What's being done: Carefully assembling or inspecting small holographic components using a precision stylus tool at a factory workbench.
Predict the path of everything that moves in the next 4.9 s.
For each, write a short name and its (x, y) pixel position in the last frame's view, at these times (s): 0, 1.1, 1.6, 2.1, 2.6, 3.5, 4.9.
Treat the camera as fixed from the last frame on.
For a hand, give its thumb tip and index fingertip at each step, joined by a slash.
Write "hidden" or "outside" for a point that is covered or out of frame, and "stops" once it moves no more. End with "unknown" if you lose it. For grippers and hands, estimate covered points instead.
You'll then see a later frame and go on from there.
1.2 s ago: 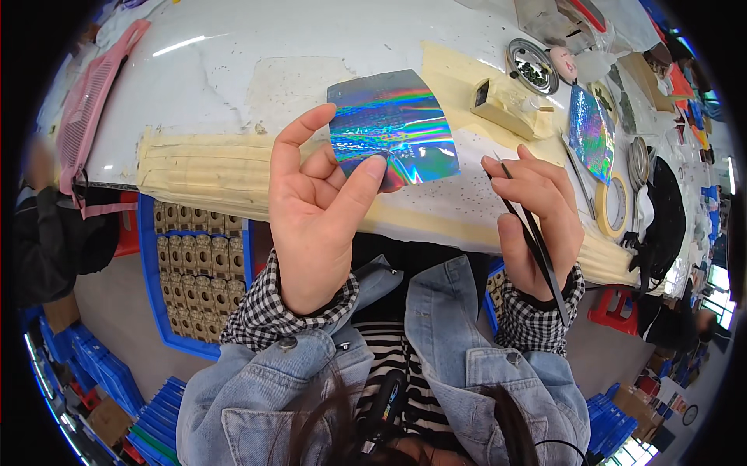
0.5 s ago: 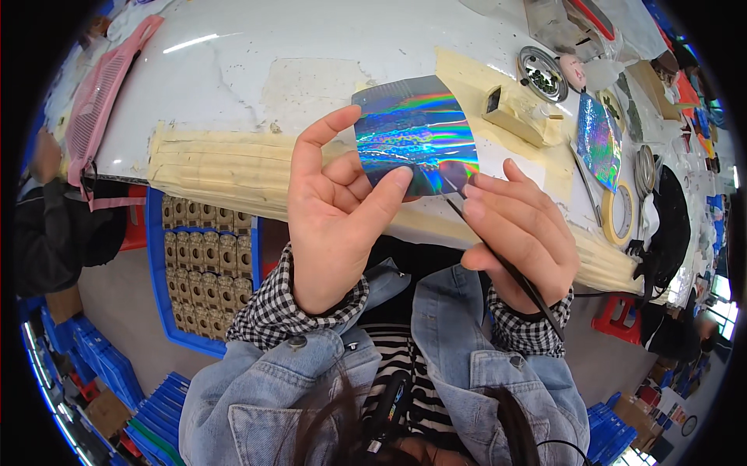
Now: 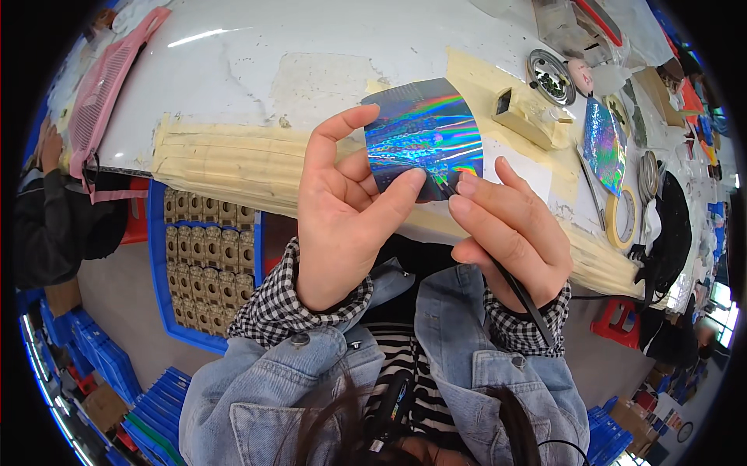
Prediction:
holographic foil sheet: (424, 139) (426, 135) (422, 141) (427, 123) (425, 128) (430, 146) (421, 138)

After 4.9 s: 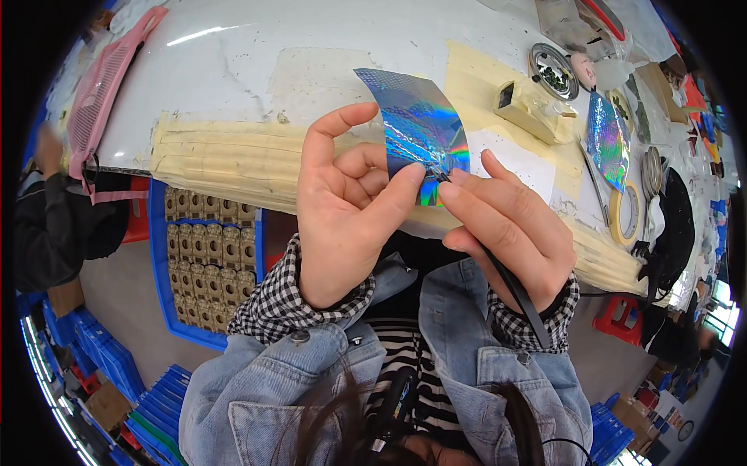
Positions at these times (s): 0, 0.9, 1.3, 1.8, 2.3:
left hand: (414, 171)/(367, 106) (412, 168)/(368, 110) (410, 168)/(366, 109) (379, 152)/(348, 103) (379, 153)/(350, 101)
right hand: (442, 235)/(447, 191) (431, 240)/(440, 197) (438, 245)/(445, 199) (467, 231)/(471, 198) (468, 241)/(472, 208)

